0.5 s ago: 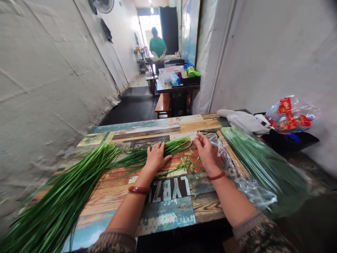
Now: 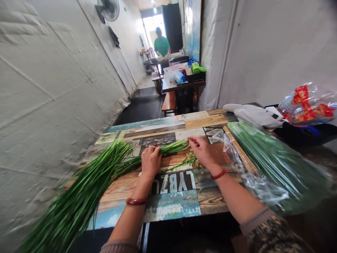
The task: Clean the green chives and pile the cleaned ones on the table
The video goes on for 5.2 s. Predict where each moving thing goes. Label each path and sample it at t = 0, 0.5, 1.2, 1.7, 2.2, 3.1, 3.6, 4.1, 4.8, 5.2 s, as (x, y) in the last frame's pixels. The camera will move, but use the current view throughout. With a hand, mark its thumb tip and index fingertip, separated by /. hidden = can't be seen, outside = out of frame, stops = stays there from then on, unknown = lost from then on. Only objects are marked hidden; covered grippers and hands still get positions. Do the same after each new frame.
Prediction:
left hand: (160, 155)/(160, 149) (168, 147)/(170, 144) (172, 152)/(172, 150) (169, 150)/(171, 147) (174, 151)/(174, 157) (176, 153)/(176, 158) (177, 156)/(175, 160) (176, 155)/(175, 158) (175, 154)/(174, 158) (179, 158)/(178, 161)
right hand: (191, 142)/(188, 139) (186, 143)/(185, 146) (192, 146)/(188, 146) (186, 144)/(185, 145) (189, 139)/(189, 146) (181, 151)/(178, 138) (182, 152)/(175, 144) (183, 152)/(182, 148) (187, 140)/(188, 146) (182, 153)/(181, 150)

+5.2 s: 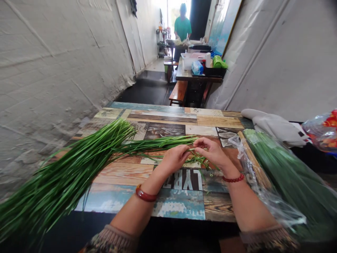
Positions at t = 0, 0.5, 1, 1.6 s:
left hand: (189, 152)/(188, 156) (166, 141)/(163, 141) (177, 148)/(175, 151) (177, 140)/(177, 143)
right hand: (195, 148)/(194, 144) (209, 134)/(207, 134) (206, 136)/(203, 134) (198, 143)/(197, 142)

